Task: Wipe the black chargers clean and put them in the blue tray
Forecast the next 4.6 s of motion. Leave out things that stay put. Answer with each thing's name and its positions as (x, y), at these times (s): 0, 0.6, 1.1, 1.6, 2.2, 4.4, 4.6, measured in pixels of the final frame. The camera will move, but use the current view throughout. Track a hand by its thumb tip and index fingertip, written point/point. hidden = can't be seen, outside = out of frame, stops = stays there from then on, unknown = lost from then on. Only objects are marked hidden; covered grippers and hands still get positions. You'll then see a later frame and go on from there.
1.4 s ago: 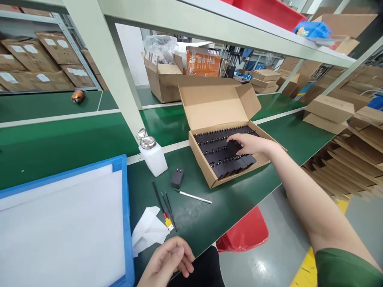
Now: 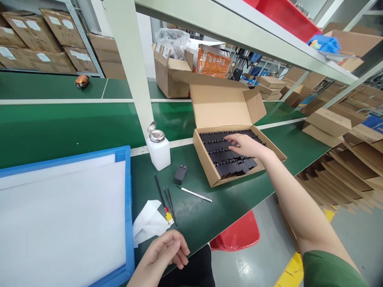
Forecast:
black charger: hidden (225, 139) (188, 267) (180, 280) (183, 253) hidden hidden
black charger: hidden hidden hidden hidden hidden (215, 132) (189, 233)
left hand: (184, 232)/(187, 254) (176, 240)/(180, 253) outside/(186, 237) outside/(177, 249) outside/(171, 228) (167, 242)/(170, 225) (180, 273)/(161, 211)
right hand: (230, 146)/(224, 139) (232, 131)/(227, 135) (191, 237)/(190, 258) (181, 248)/(179, 266) (188, 227)/(184, 241) (220, 123)/(216, 128) (190, 197)/(196, 210)

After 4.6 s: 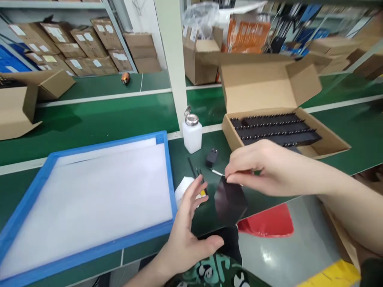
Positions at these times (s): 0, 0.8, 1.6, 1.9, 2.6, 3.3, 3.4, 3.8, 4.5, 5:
black charger: (230, 202) (202, 233) (197, 228) (202, 228) (200, 231) (201, 230) (201, 229) (203, 228) (160, 204) (177, 189)
white wiping cloth: (185, 191) (185, 191) (185, 191) (185, 191) (185, 191) (185, 191) (185, 191) (185, 191) (183, 192) (176, 198)
left hand: (220, 233)/(200, 183) (207, 246)/(196, 201) (202, 258)/(189, 198) (204, 249)/(184, 203) (202, 252)/(186, 204) (203, 253)/(187, 204) (203, 254)/(186, 204) (204, 251)/(186, 200) (168, 219)/(144, 188) (184, 217)/(171, 188)
right hand: (230, 172)/(236, 184) (200, 204)/(217, 212) (199, 187)/(203, 206) (210, 203)/(197, 205) (216, 211)/(199, 207) (218, 214)/(199, 207) (218, 218)/(197, 205) (226, 215)/(197, 218) (192, 206)/(183, 196) (192, 221)/(175, 214)

